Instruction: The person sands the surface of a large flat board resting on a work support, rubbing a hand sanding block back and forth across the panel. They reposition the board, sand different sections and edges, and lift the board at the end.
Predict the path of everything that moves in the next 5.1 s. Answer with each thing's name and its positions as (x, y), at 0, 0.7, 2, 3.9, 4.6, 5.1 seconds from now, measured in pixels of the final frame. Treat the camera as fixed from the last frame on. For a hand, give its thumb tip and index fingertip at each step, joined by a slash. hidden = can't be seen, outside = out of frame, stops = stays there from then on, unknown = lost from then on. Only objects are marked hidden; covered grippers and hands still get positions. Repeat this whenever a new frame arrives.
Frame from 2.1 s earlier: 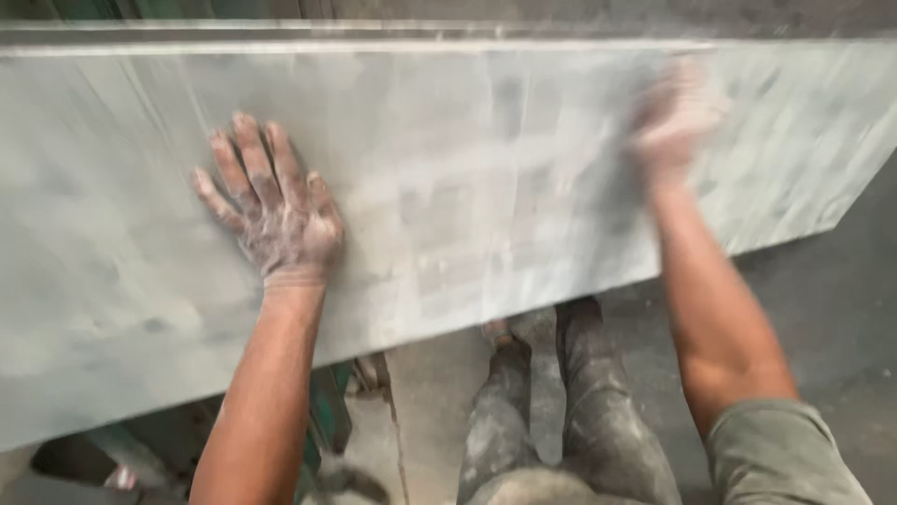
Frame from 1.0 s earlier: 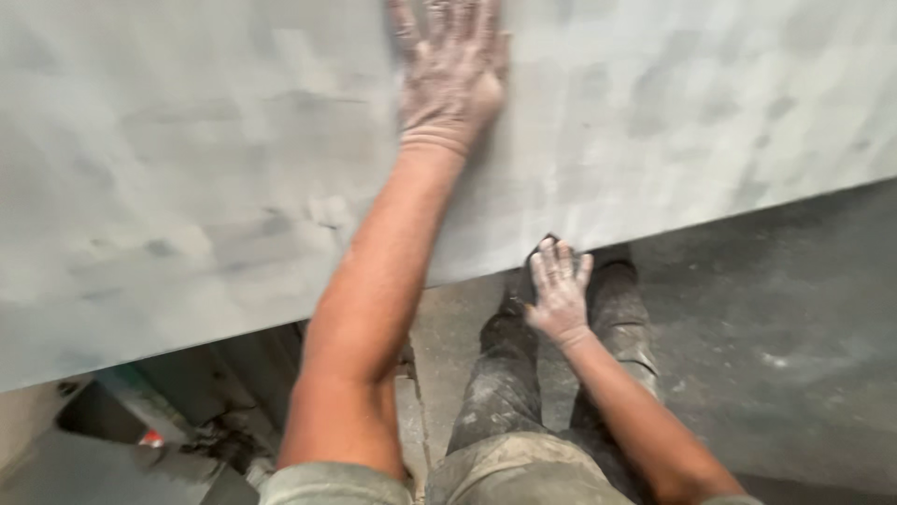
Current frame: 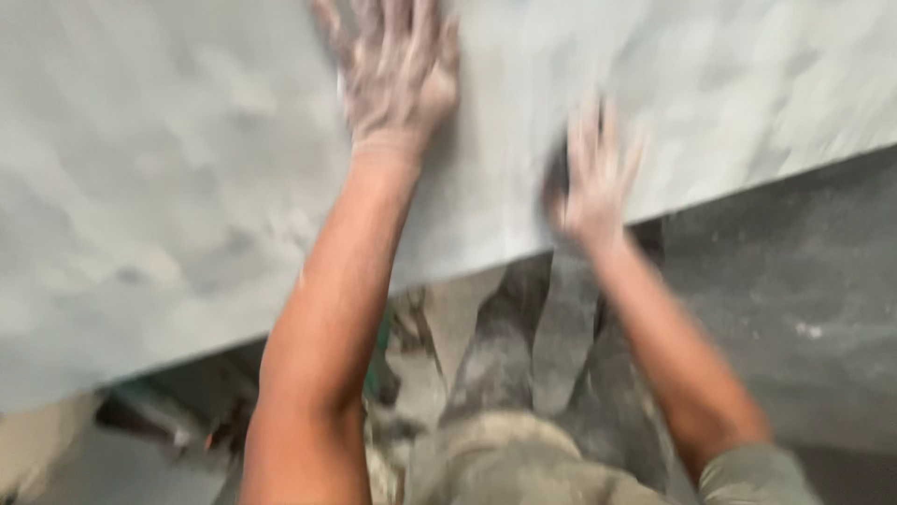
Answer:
dark sandpaper piece: (572, 157) (605, 152) (671, 26) (533, 36) (481, 259) (439, 191)
left hand: (447, 22)/outside (434, 29)/outside (435, 47)/outside unknown
right hand: (552, 172)/(582, 113) (589, 155)/(621, 90) (640, 78)/(687, 3) (511, 165)/(516, 113) (471, 254)/(478, 203) (442, 205)/(440, 133)

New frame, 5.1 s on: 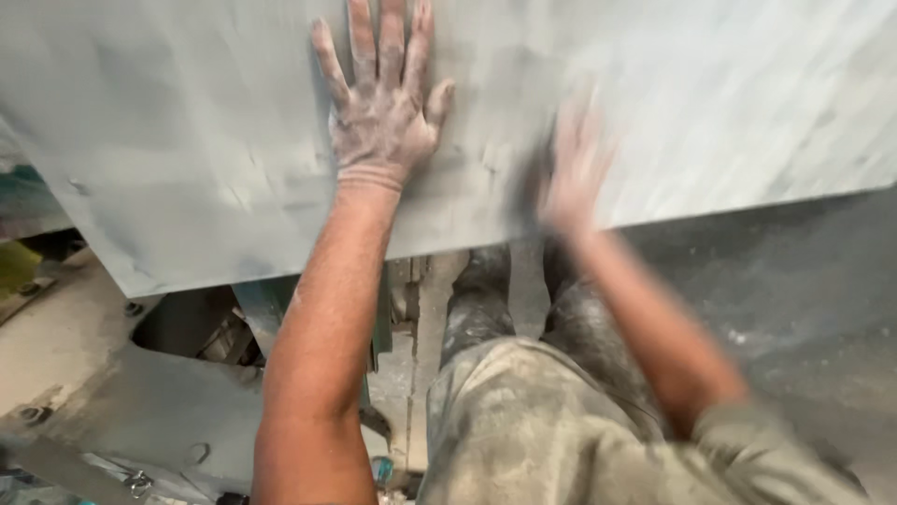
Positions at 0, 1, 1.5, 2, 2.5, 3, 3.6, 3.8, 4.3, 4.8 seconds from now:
dark sandpaper piece: (555, 157) hidden hidden hidden hidden outside outside outside outside outside
dark sandpaper piece: hidden hidden hidden hidden hidden hidden hidden hidden (248, 32) (231, 20)
left hand: (452, 82)/(422, 6) (458, 68)/(440, 23) (455, 66)/(439, 30) unknown

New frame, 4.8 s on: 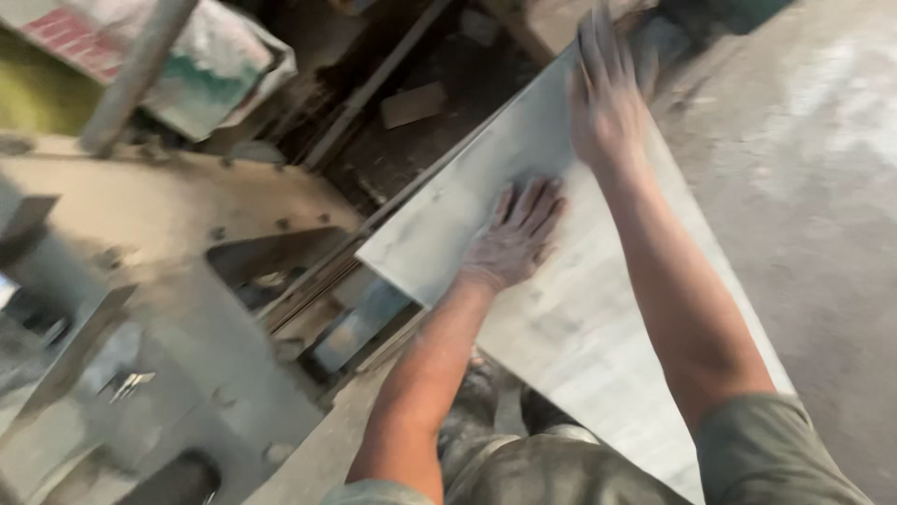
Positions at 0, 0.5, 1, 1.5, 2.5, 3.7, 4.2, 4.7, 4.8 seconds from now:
dark sandpaper piece: (591, 59) (588, 51) (634, 156) (572, 61) (482, 192) (518, 156) (486, 208) (463, 247) (456, 258)
left hand: (553, 247)/(560, 198) (555, 244)/(565, 200) (554, 245)/(564, 201) (556, 246)/(576, 214) (398, 266)/(375, 245) (412, 268)/(381, 246) (419, 259)/(380, 240) (411, 261)/(377, 242) (386, 257)/(369, 242)
right hand: (587, 109)/(599, 70) (583, 114)/(592, 68) (609, 151)/(619, 102) (524, 110)/(529, 52) (463, 208)/(449, 168) (474, 207)/(460, 163) unknown

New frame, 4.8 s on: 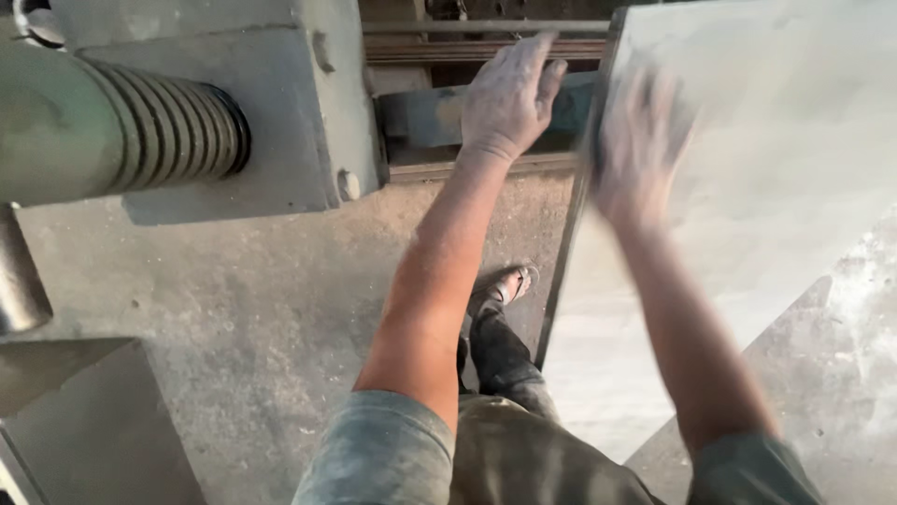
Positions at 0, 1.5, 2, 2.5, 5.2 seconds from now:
dark sandpaper piece: (617, 129) (587, 202) hidden hidden (746, 293)
right hand: (589, 170)/(613, 121) (589, 225)/(593, 185) (599, 292)/(597, 261) unknown

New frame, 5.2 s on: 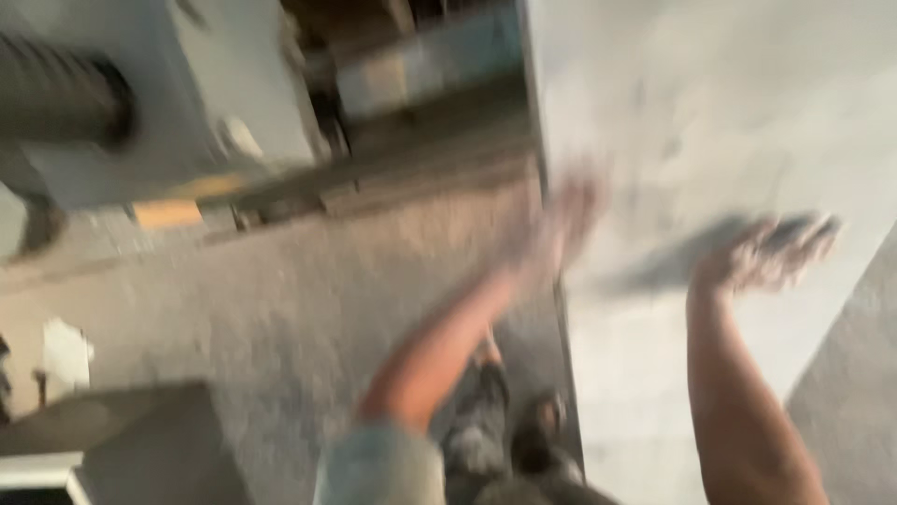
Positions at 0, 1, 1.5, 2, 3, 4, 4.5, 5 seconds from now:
dark sandpaper piece: (788, 233) (775, 229) (766, 226) (775, 233) (803, 268) (797, 276) (789, 279) (786, 281)
left hand: (567, 202)/(614, 160) (586, 128)/(638, 77) (611, 26)/outside (661, 161)/(706, 106) (675, 147)/(718, 96) (780, 45)/outside (831, 196)/outside (887, 140)/outside
right hand: (773, 213)/(829, 209) (755, 214)/(803, 212) (740, 208)/(792, 208) (753, 217)/(809, 216) (820, 254)/(839, 263) (806, 262)/(829, 271) (792, 258)/(811, 273) (792, 264)/(810, 275)

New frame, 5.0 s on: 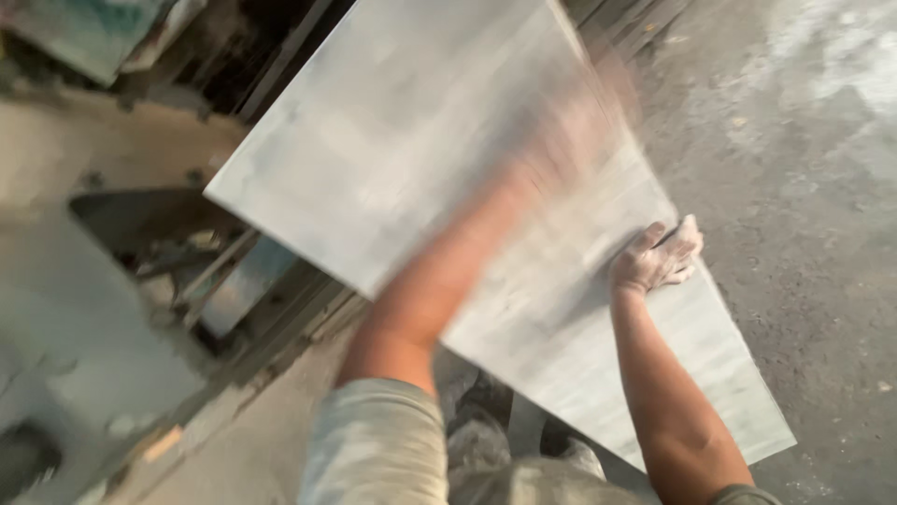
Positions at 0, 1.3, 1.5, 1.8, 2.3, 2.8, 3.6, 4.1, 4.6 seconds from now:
dark sandpaper piece: (670, 236) (672, 217) (675, 215) (670, 220) (676, 210) (682, 193) (648, 307) (664, 276) (660, 272)
dark sandpaper piece: hidden (225, 251) (309, 227) (295, 202) (249, 170) (400, 236) (525, 344) (560, 335) (604, 461)
left hand: (616, 130)/(636, 70) (261, 260)/(215, 248) (324, 196)/(274, 196) (299, 168)/(259, 178) (280, 152)/(238, 147) (448, 252)/(423, 247) (555, 339)/(541, 330) (609, 349)/(586, 344) (607, 468)/(598, 456)
right hand: (661, 223)/(691, 218) (665, 199)/(692, 195) (674, 201)/(698, 195) (671, 185)/(701, 181) (673, 196)/(701, 191) (677, 177)/(713, 170) (625, 323)/(646, 285) (651, 278)/(678, 249) (644, 293)/(649, 261)

